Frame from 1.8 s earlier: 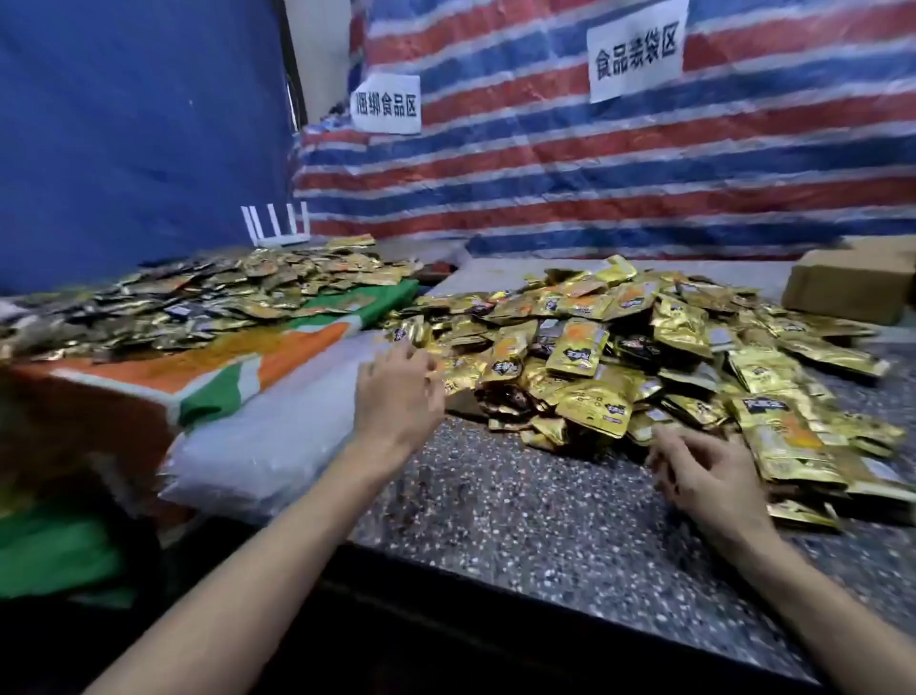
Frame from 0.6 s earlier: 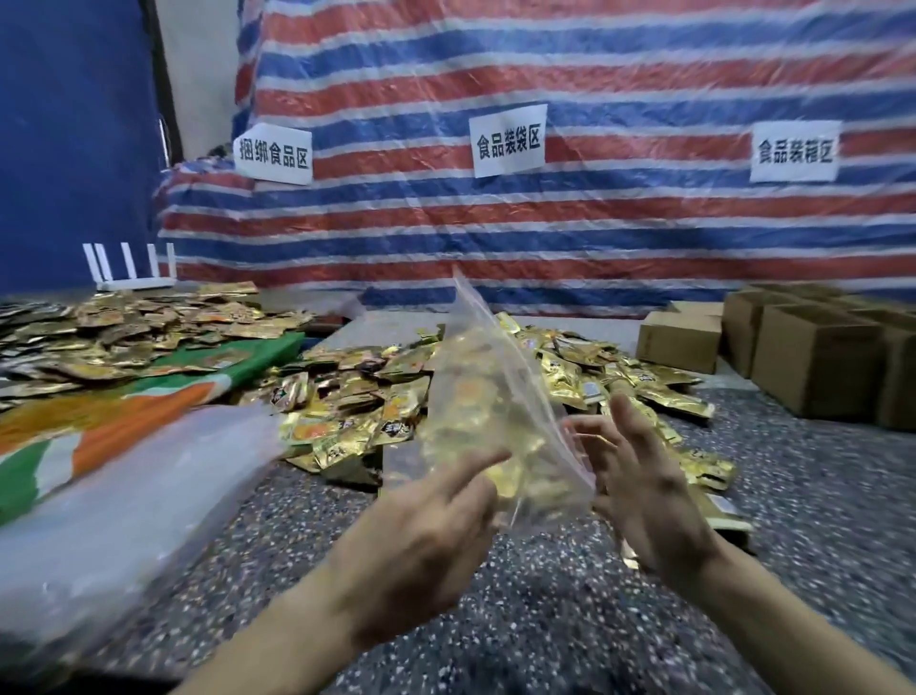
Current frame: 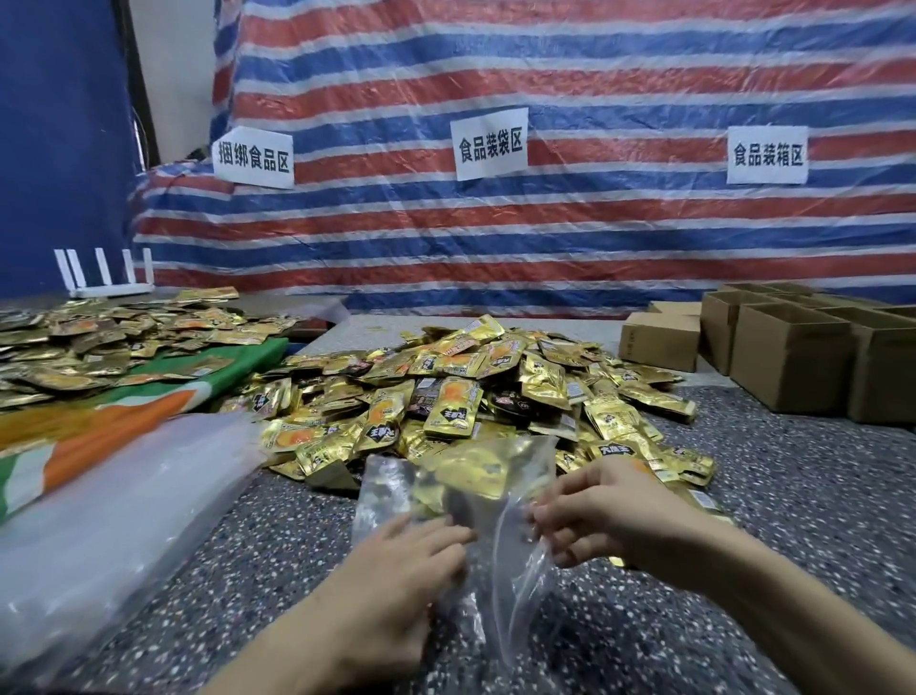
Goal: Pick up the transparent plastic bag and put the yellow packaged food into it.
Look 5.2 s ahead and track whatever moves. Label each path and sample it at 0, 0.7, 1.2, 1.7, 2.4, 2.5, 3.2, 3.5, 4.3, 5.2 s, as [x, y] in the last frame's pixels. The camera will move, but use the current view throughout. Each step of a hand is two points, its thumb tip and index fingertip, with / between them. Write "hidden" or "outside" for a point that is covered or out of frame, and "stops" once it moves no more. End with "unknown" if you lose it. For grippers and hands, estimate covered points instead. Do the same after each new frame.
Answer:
transparent zip bag: [465, 537] [492, 503] [488, 515] [506, 532] [541, 486] [558, 479] [506, 507] [494, 495] [540, 500] [554, 504]
bundle of yellow food packets: [638, 488] [638, 488] [635, 453] [612, 376] [555, 518] [575, 513] [542, 576] [545, 556] [576, 582] [565, 545]
bundle of yellow food packets: hidden [645, 517] [645, 517] [645, 517] [645, 517] [645, 517] [645, 517] [645, 517] [717, 384] [659, 430]
left hand: [452, 611]/[487, 550] [480, 457]/[472, 471] [492, 470]/[483, 476] [514, 447]/[510, 473] [500, 380]/[528, 417] [503, 381]/[521, 418] [510, 404]/[544, 406] [508, 403]/[531, 379] [499, 407]/[542, 405] [519, 371]/[524, 378]
right hand: [536, 525]/[536, 539] [605, 415]/[600, 431] [641, 463]/[613, 440] [674, 335]/[648, 367] [592, 413]/[575, 386] [604, 392]/[578, 367] [630, 416]/[621, 414] [598, 561]/[635, 505] [802, 349]/[767, 391] [628, 308]/[659, 386]

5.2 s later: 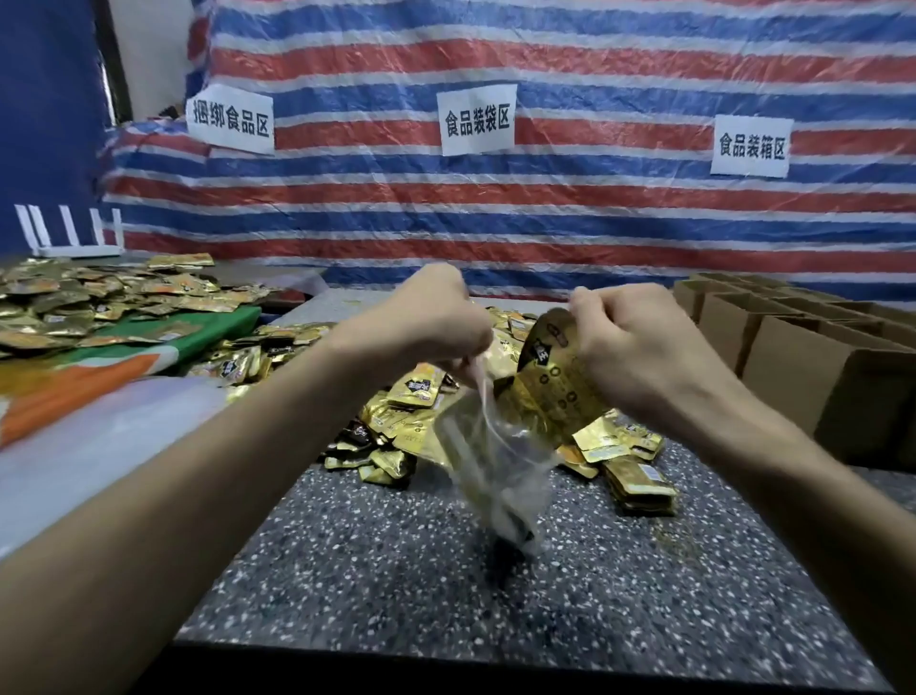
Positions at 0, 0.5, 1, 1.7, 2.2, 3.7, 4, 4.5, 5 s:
transparent zip bag: [494, 466] [482, 438] [496, 424] [479, 411] [468, 427] [487, 442] [488, 463] [478, 449] [489, 432]
bundle of yellow food packets: [498, 502] [469, 472] [496, 471] [491, 453] [467, 471] [520, 485] [502, 497] [504, 490] [489, 488]
bundle of yellow food packets: [551, 384] [521, 397] [555, 338] [498, 394] [478, 417] [525, 456] [514, 461] [513, 456] [501, 453]
left hand: [467, 340]/[474, 348] [466, 341]/[467, 347] [469, 315]/[475, 322] [442, 321]/[458, 329] [395, 360]/[450, 343] [446, 319]/[449, 331] [453, 322]/[455, 331] [459, 307]/[456, 324] [465, 293]/[462, 312]
right hand: [568, 282]/[590, 356] [542, 410]/[525, 368] [544, 323]/[548, 296] [516, 390]/[517, 397] [535, 409]/[545, 427] [532, 349]/[529, 303] [450, 337]/[450, 334] [463, 316]/[465, 322] [476, 314]/[484, 319]

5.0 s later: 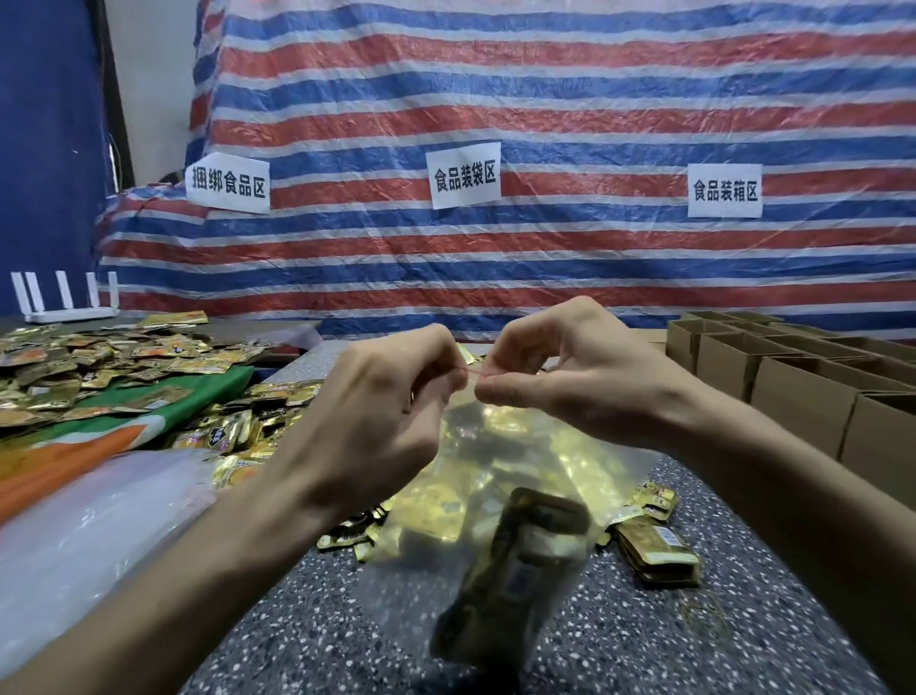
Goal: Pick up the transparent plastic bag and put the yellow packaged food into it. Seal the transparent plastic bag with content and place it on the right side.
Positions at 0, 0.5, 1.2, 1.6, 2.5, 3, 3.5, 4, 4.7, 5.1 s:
transparent zip bag: [494, 523] [509, 524] [513, 512] [526, 514] [706, 380] [707, 496] [722, 501] [710, 501] stops
bundle of yellow food packets: [498, 590] [506, 599] [523, 580] [532, 573] [712, 444] [716, 492] stops
bundle of yellow food packets: [512, 576] [525, 585] [536, 567] [543, 561] [712, 434] [716, 486] stops
left hand: [462, 372]/[459, 391] [449, 372]/[454, 388] [412, 373]/[427, 383] [419, 374]/[427, 384] [567, 404]/[572, 392] [535, 476]/[544, 480] [482, 484]/[493, 483] [289, 510]/[313, 502] [93, 536]/[93, 538] [95, 482]/[102, 478]
right hand: [474, 391]/[483, 397] [543, 422]/[552, 431] [603, 454]/[601, 467] [619, 459]/[619, 472] [743, 333]/[738, 331] [760, 531]/[774, 525] [681, 522]/[670, 481] [467, 541]/[459, 524] [462, 578]/[455, 582] [463, 576]/[453, 580]

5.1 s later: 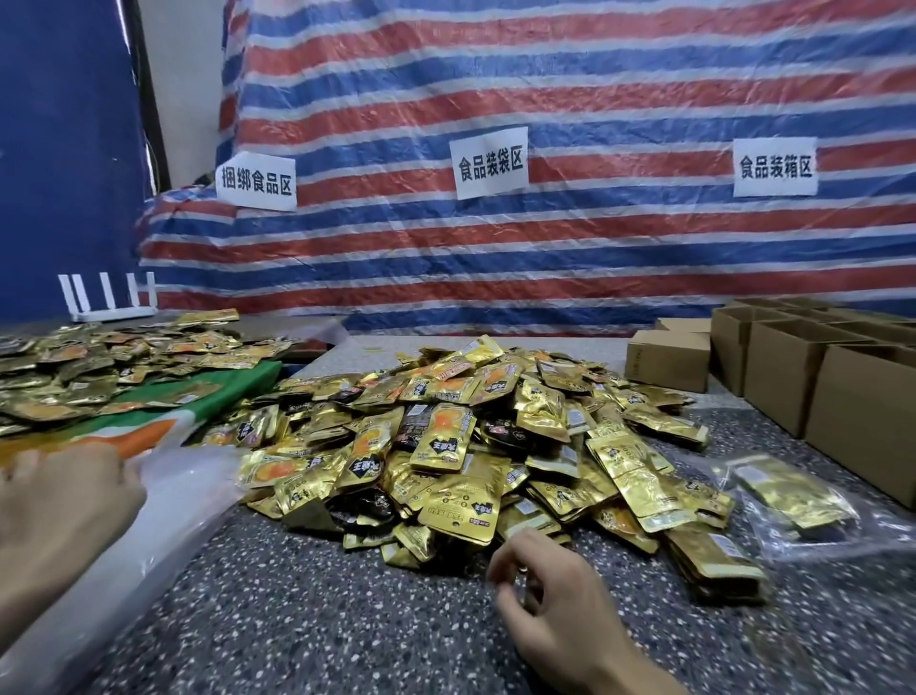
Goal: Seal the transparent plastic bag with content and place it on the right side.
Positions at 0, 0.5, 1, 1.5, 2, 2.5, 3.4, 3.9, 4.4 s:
transparent zip bag: hidden [393, 405] [511, 557] [498, 543] [484, 535] [463, 530] [350, 552] [376, 579] [417, 575]
bundle of yellow food packets: [467, 500] [467, 500] [467, 500] hidden hidden hidden [478, 451] [482, 422] [484, 427]
left hand: [126, 476]/[133, 472] [353, 433]/[362, 423] [506, 541]/[511, 561] [486, 484]/[488, 500] [483, 513]/[464, 523] [418, 462]/[416, 486] [394, 496]/[377, 441] [482, 531]/[441, 481] [509, 551]/[464, 458]
right hand: [497, 587]/[487, 590] [489, 571]/[519, 471] [530, 526]/[537, 486] [553, 487]/[567, 513] [523, 519]/[540, 566] [571, 501]/[605, 559] [504, 445]/[494, 441] [547, 353]/[543, 393] [518, 343]/[526, 379]

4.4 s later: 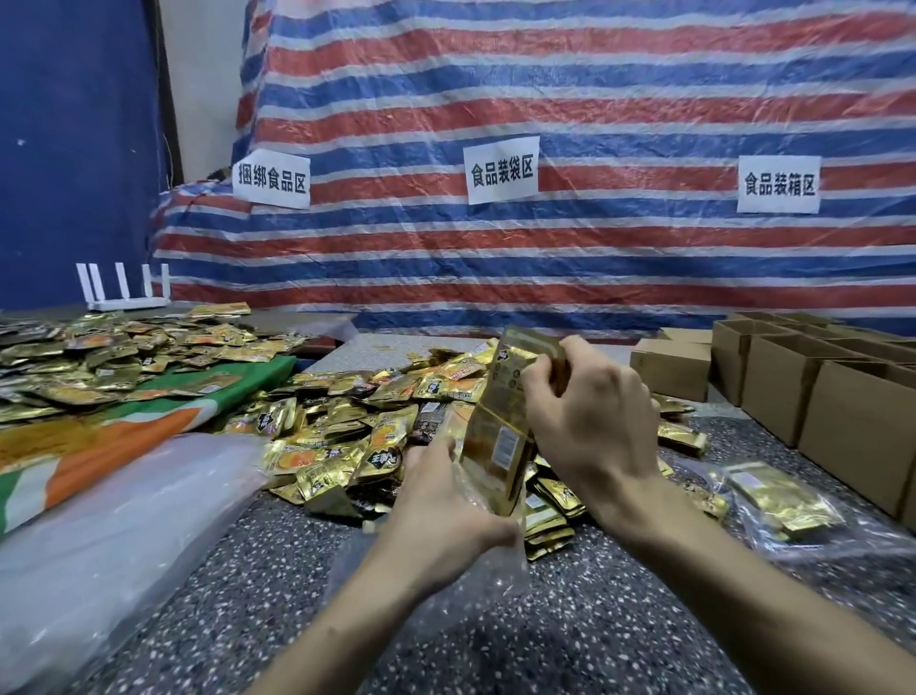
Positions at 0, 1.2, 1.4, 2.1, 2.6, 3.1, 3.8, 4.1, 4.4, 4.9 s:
transparent zip bag: [444, 552] [447, 517] [444, 521] [451, 526] [452, 535] [451, 548] [459, 550] [484, 520] [502, 496] [504, 503]
bundle of yellow food packets: [508, 423] [446, 572] [443, 574] [444, 586] [441, 595] [437, 608] [432, 592] [472, 566] [495, 557] [483, 548]
bundle of yellow food packets: [544, 516] [544, 516] [535, 511] [562, 518] [573, 472] [557, 420] [522, 463] [496, 535] stops
left hand: [526, 535]/[487, 450] [483, 454]/[423, 370] [478, 457]/[417, 372] [480, 476]/[422, 389] [490, 477]/[427, 387] [513, 486]/[450, 382] [490, 410]/[508, 382] [467, 390]/[479, 357] [503, 359]/[494, 341] [468, 429]/[470, 442]
right hand: [539, 349]/[545, 382] [527, 522]/[523, 495] [533, 519]/[529, 507] [542, 507]/[561, 506] [629, 427]/[607, 473] [586, 391]/[591, 420] [492, 410]/[512, 437] [478, 389]/[504, 437] [549, 405]/[536, 414] [537, 452]/[540, 449]

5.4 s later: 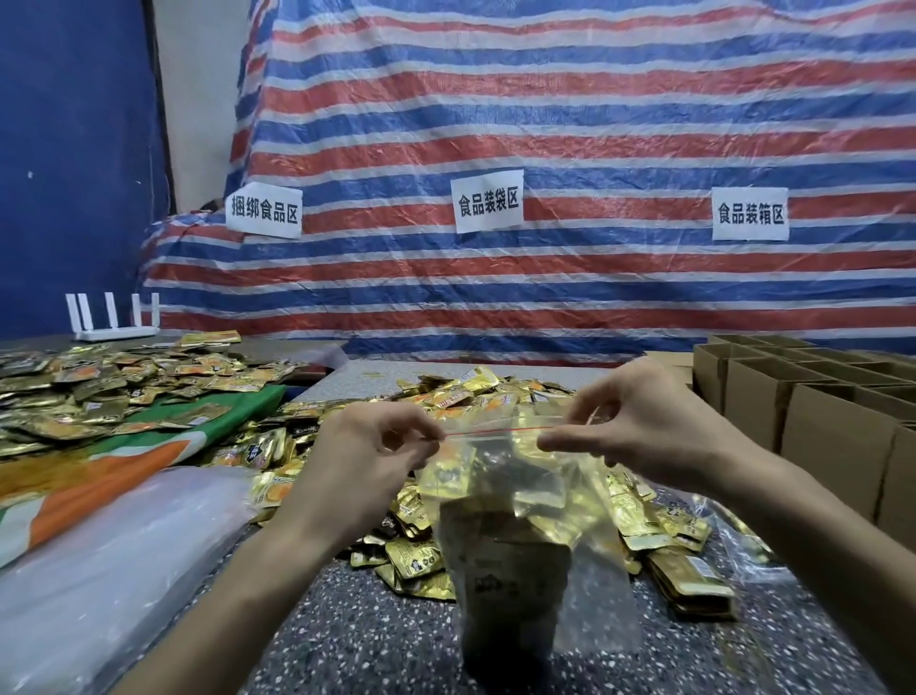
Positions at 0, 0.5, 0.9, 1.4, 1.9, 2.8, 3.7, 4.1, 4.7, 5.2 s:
transparent zip bag: [527, 542] [526, 526] [524, 518] [520, 527] [518, 559] [514, 541] [509, 552] [506, 566] stops
bundle of yellow food packets: [494, 580] [495, 544] [491, 540] [486, 557] [491, 574] [474, 559] [459, 571] [458, 589] [454, 585] [452, 582]
bundle of yellow food packets: [515, 602] [521, 575] [512, 567] [509, 579] [511, 592] [505, 584] [487, 603] [488, 618] stops
left hand: [437, 447]/[449, 441] [423, 452]/[428, 445] [426, 433]/[424, 446] [430, 427]/[428, 439] [444, 432]/[447, 442] [461, 428]/[454, 440] [448, 437]/[450, 460] [442, 437]/[452, 462] [427, 437]/[440, 456] [419, 435]/[432, 453]
right hand: [540, 449]/[559, 450] [585, 432]/[568, 420] [587, 422]/[581, 418] [604, 433]/[600, 418] [479, 459]/[479, 427] [471, 430]/[467, 441] [442, 437]/[459, 450] [471, 457]/[486, 470] [537, 470]/[539, 477] [577, 476]/[569, 479]

